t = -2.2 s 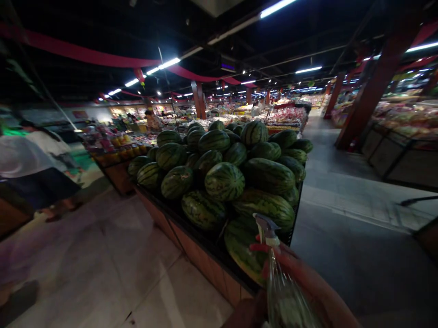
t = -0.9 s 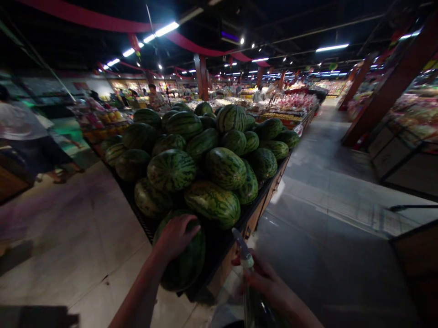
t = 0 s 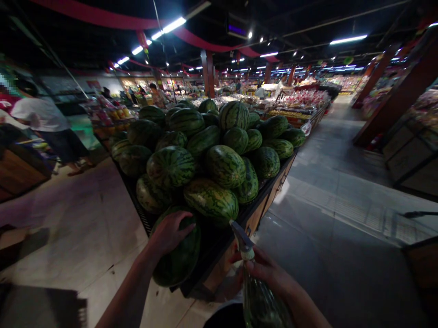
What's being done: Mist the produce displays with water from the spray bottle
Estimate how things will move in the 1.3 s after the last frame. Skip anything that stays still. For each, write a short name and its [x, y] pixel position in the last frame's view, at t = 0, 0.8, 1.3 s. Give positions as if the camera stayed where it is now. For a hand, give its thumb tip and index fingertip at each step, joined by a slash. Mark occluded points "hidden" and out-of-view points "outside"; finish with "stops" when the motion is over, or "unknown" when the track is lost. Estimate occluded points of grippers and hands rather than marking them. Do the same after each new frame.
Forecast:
clear plastic spray bottle: [257, 290] [260, 253] [265, 238]
left hand: [194, 224]/[193, 217] [257, 238]/[250, 226] [258, 216]/[248, 218]
right hand: [247, 265]/[235, 249] [254, 218]/[244, 228] [286, 238]/[262, 245]

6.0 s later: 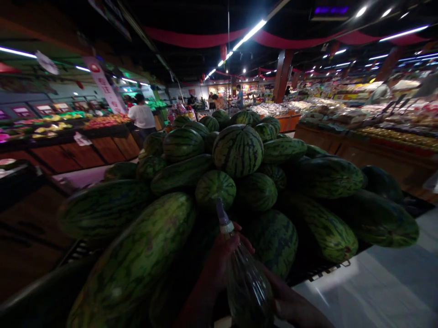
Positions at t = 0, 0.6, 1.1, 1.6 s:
clear plastic spray bottle: [243, 273] [285, 258] [310, 251] [314, 244]
right hand: [277, 312]/[244, 263] [317, 287]/[271, 246] [326, 248]/[306, 246] [325, 232]/[302, 220]

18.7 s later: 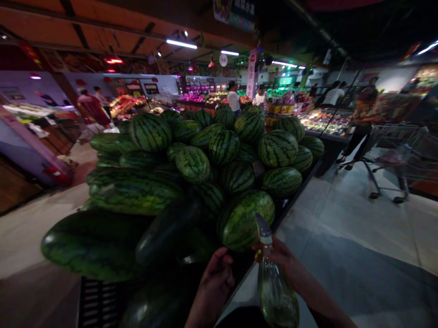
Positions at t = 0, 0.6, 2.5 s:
clear plastic spray bottle: [273, 281] [269, 289] [270, 250]
left hand: [227, 270]/[225, 251] [223, 246]/[223, 234] unknown
right hand: [263, 246]/[257, 238] [258, 259]/[252, 250] [269, 244]/[258, 238]

